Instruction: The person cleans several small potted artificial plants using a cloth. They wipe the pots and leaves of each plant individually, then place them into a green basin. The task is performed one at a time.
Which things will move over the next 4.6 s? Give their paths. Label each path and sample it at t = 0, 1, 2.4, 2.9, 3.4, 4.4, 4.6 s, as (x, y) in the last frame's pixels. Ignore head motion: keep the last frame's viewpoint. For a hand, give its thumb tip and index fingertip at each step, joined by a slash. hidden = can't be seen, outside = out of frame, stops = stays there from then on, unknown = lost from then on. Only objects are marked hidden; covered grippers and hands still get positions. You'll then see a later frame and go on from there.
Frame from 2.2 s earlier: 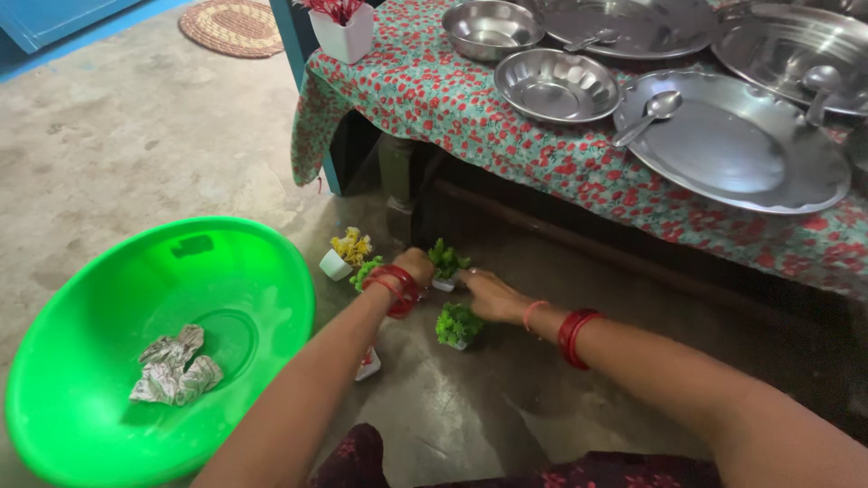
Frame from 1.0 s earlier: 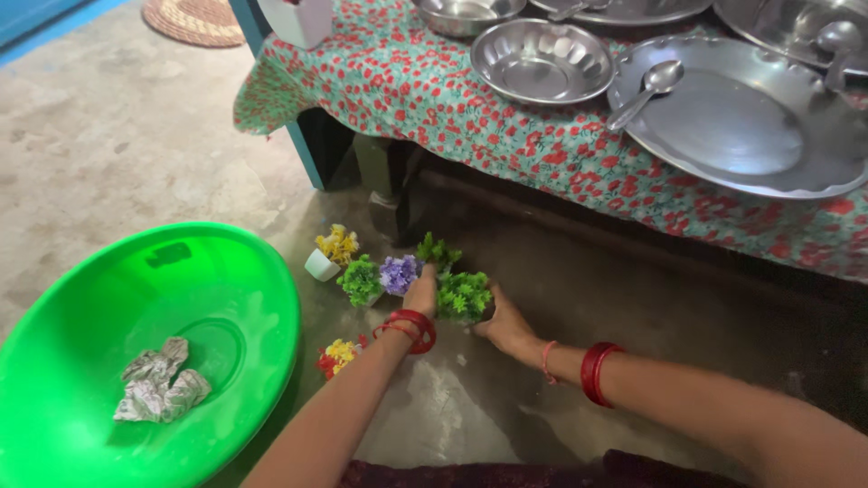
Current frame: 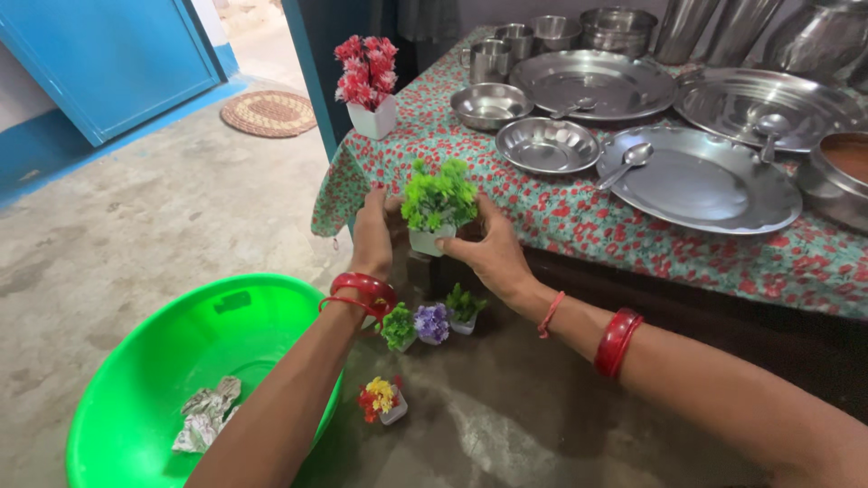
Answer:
bushy green artificial plant in white pot: (438, 206) outside outside outside outside stops
left hand: (375, 188)/(410, 199) outside/(430, 36) outside outside outside/(416, 0) outside outside
right hand: (441, 243)/(448, 200) (498, 31)/outside (470, 32)/(492, 9) (471, 34)/(489, 12) outside outside (403, 4)/outside

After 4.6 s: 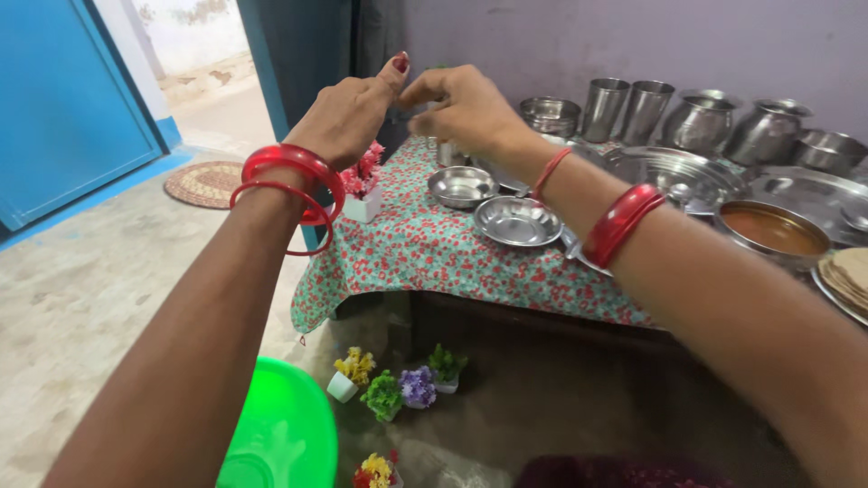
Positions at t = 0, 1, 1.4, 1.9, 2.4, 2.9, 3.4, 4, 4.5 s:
left hand: (397, 58)/(385, 103) (403, 350)/(384, 362) (375, 378)/(371, 379) (363, 369)/(358, 371) (385, 353)/(382, 350) (382, 361)/(378, 358) (362, 381)/(355, 373) (358, 369)/(351, 380) (337, 367)/(346, 397)
right hand: (415, 126)/(405, 102) (430, 363)/(422, 353) (475, 358)/(466, 356) (463, 362)/(455, 350) (463, 362)/(448, 335) (453, 363)/(440, 343) (413, 393)/(395, 370) (380, 366)/(374, 353) (361, 376)/(366, 377)

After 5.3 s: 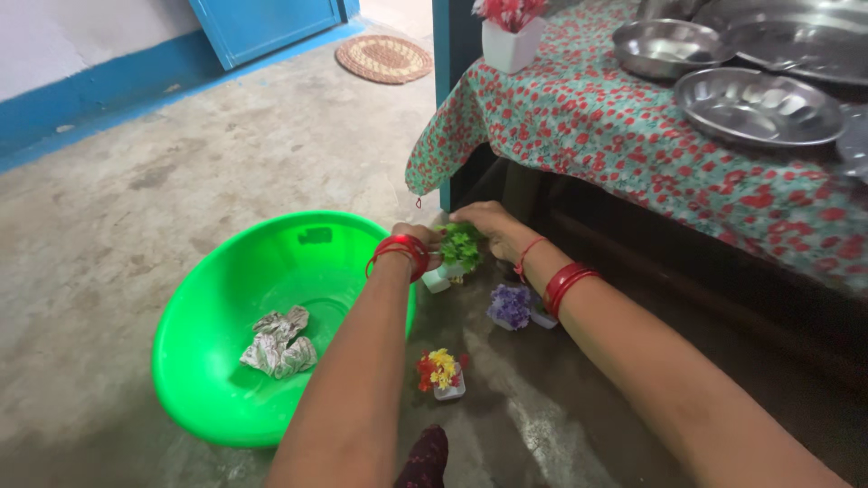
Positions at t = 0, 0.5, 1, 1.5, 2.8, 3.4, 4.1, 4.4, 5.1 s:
bushy green artificial plant in white pot: (458, 249) (446, 219) (438, 182) (451, 104) hidden outside outside outside hidden
left hand: (444, 231)/(440, 239) (417, 207)/(424, 212) (405, 168)/(407, 186) (405, 83)/(412, 101) unknown
right hand: (453, 215)/(453, 218) (443, 174)/(444, 181) (461, 135)/(454, 146) (475, 160)/(470, 87) unknown

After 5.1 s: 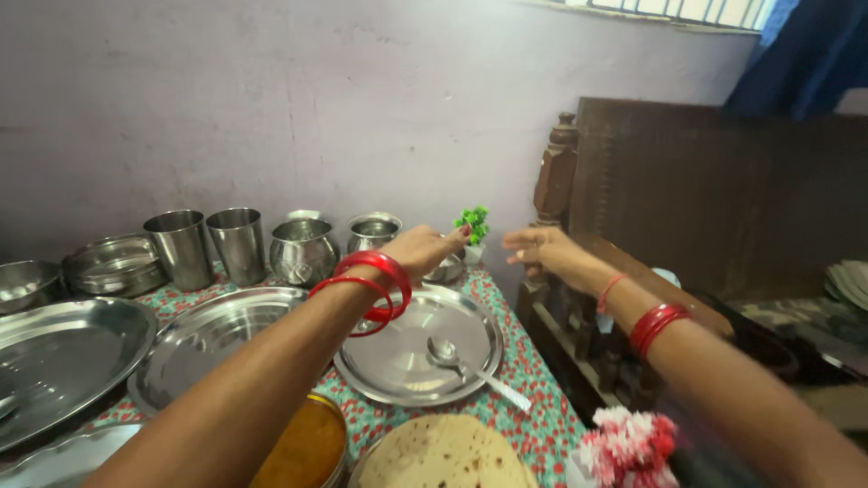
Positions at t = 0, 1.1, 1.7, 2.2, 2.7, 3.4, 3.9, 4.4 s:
left hand: (469, 229)/(444, 255) outside unknown
right hand: (518, 255)/(506, 243) outside unknown

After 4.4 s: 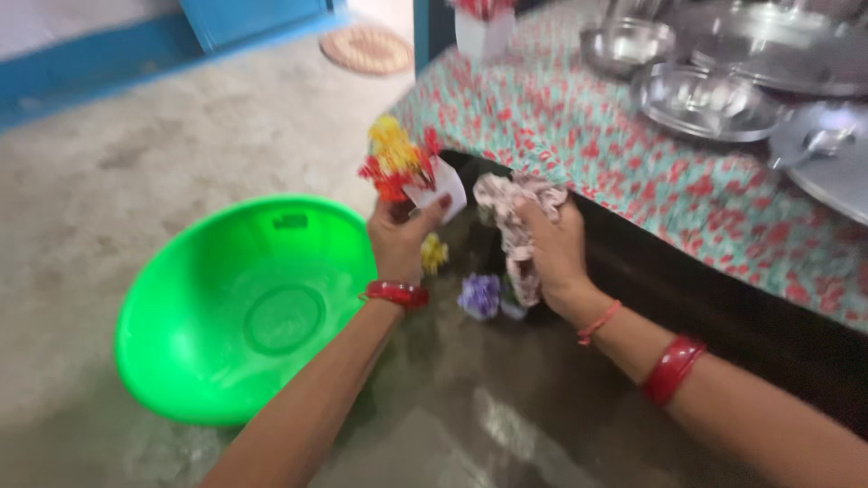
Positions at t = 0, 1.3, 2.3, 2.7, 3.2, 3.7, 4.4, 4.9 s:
crumpled pale patterned cloth: (515, 220) outside outside outside outside hidden outside outside
red and yellow artificial plant in white pot: (410, 172) outside outside outside outside outside outside outside
left hand: (442, 205)/(425, 184) (430, 20)/outside (470, 6)/outside (503, 7)/outside (500, 37)/outside (538, 11)/outside outside (572, 11)/outside
right hand: (519, 201)/(519, 186) outside outside outside outside outside outside outside

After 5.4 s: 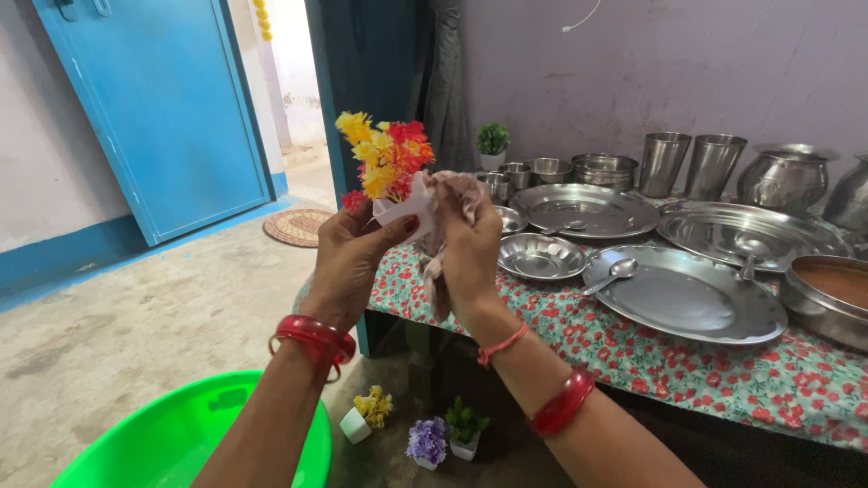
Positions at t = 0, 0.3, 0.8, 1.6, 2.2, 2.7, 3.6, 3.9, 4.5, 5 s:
crumpled pale patterned cloth: (449, 220) (448, 225) (452, 219) (435, 222) (444, 219) (417, 226) (409, 261) (407, 261) (405, 230) (429, 230)
red and yellow artificial plant in white pot: (392, 174) (391, 172) (389, 154) (369, 177) (369, 174) (348, 186) (355, 196) (356, 197) (343, 195) (359, 196)
left hand: (409, 225)/(402, 197) (411, 222)/(404, 190) (410, 211)/(403, 183) (400, 231)/(396, 203) (391, 222)/(386, 200) (388, 229)/(379, 195) (390, 238)/(375, 198) (390, 241)/(376, 199) (385, 232)/(372, 202) (392, 248)/(386, 210)
right hand: (450, 183)/(438, 183) (450, 186)/(440, 186) (446, 191)/(443, 189) (433, 192)/(426, 194) (432, 189)/(430, 187) (419, 187)/(412, 187) (420, 211)/(392, 210) (420, 213)/(396, 208) (404, 214)/(403, 208) (415, 198)/(410, 208)

